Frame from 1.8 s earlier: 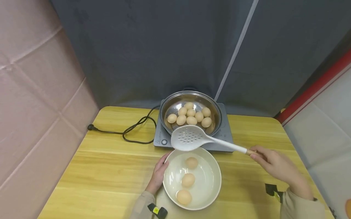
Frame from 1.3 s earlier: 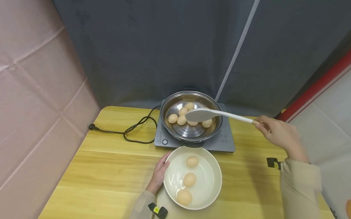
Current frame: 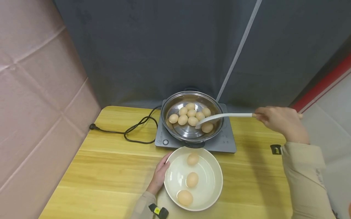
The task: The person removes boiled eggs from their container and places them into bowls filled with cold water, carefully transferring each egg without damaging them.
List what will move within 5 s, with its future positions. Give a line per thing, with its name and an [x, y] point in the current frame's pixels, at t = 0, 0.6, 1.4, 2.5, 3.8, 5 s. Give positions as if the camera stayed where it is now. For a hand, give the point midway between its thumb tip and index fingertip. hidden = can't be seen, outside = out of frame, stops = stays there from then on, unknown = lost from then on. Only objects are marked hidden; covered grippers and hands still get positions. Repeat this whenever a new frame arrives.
white slotted spoon: [215, 117] [212, 126] [203, 129] [200, 128] [203, 133] [198, 168]
brown egg: [207, 127] [198, 135] [187, 135] [182, 131] [183, 137] [177, 176]
right hand: [256, 116] [250, 126] [240, 134] [238, 137] [249, 145] [247, 181]

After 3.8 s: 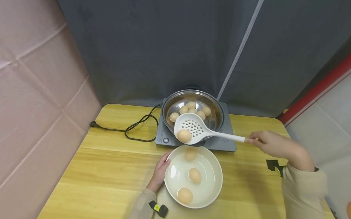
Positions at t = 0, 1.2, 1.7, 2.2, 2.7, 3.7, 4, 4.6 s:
white slotted spoon: [204, 131] [199, 166] [199, 168] [199, 166] [198, 163] [198, 123] [196, 105] [189, 102]
brown egg: [184, 136] [178, 173] [180, 177] [177, 185] [181, 180] stops
right hand: [249, 144] [247, 179] [243, 180] [242, 178] [243, 173] [246, 140] [239, 121] [226, 107]

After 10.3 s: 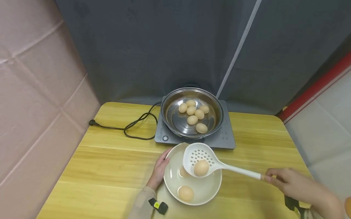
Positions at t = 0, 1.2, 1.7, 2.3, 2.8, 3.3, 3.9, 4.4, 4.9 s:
white slotted spoon: [214, 164] [212, 166] [211, 162] [213, 142] [209, 114] [208, 114] [210, 114] [211, 119] [210, 122]
brown egg: [201, 168] [201, 175] [199, 191] stops
brown egg: [201, 128] [201, 128] [201, 128] [201, 128] [201, 128] [201, 128] [201, 128] [201, 129] [195, 132]
right hand: [266, 183] [258, 179] [260, 176] [266, 155] [253, 125] [247, 120] [250, 120] [250, 123] [248, 126]

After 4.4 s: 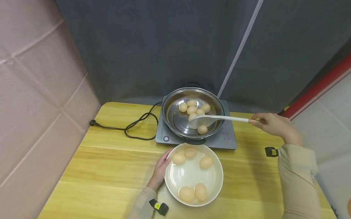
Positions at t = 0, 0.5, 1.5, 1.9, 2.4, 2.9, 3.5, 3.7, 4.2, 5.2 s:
white slotted spoon: [212, 119] [211, 122] [204, 126] [203, 124] [205, 123] [205, 132] [199, 156] [198, 161] [200, 166] [199, 162]
brown egg: [202, 130] [196, 132] [193, 131] [193, 130] [195, 127] [194, 138] [187, 164] [187, 169] [190, 178] [191, 182]
right hand: [252, 123] [249, 127] [241, 131] [243, 131] [246, 133] [252, 143] [248, 167] [246, 170] [245, 174] [245, 169]

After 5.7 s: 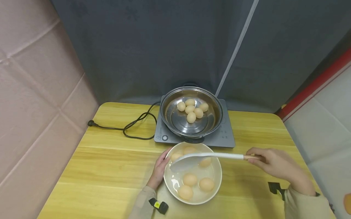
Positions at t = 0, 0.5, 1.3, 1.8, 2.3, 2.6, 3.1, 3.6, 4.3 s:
white slotted spoon: [201, 156] [203, 127] [201, 104] [201, 110] [200, 117] [200, 121] stops
brown egg: [191, 117] [191, 117] [191, 117] [191, 122] [190, 128] [189, 130] [187, 131] stops
right hand: [248, 162] [250, 133] [237, 114] [237, 117] [236, 123] [236, 126] [235, 128] [237, 130] [239, 130]

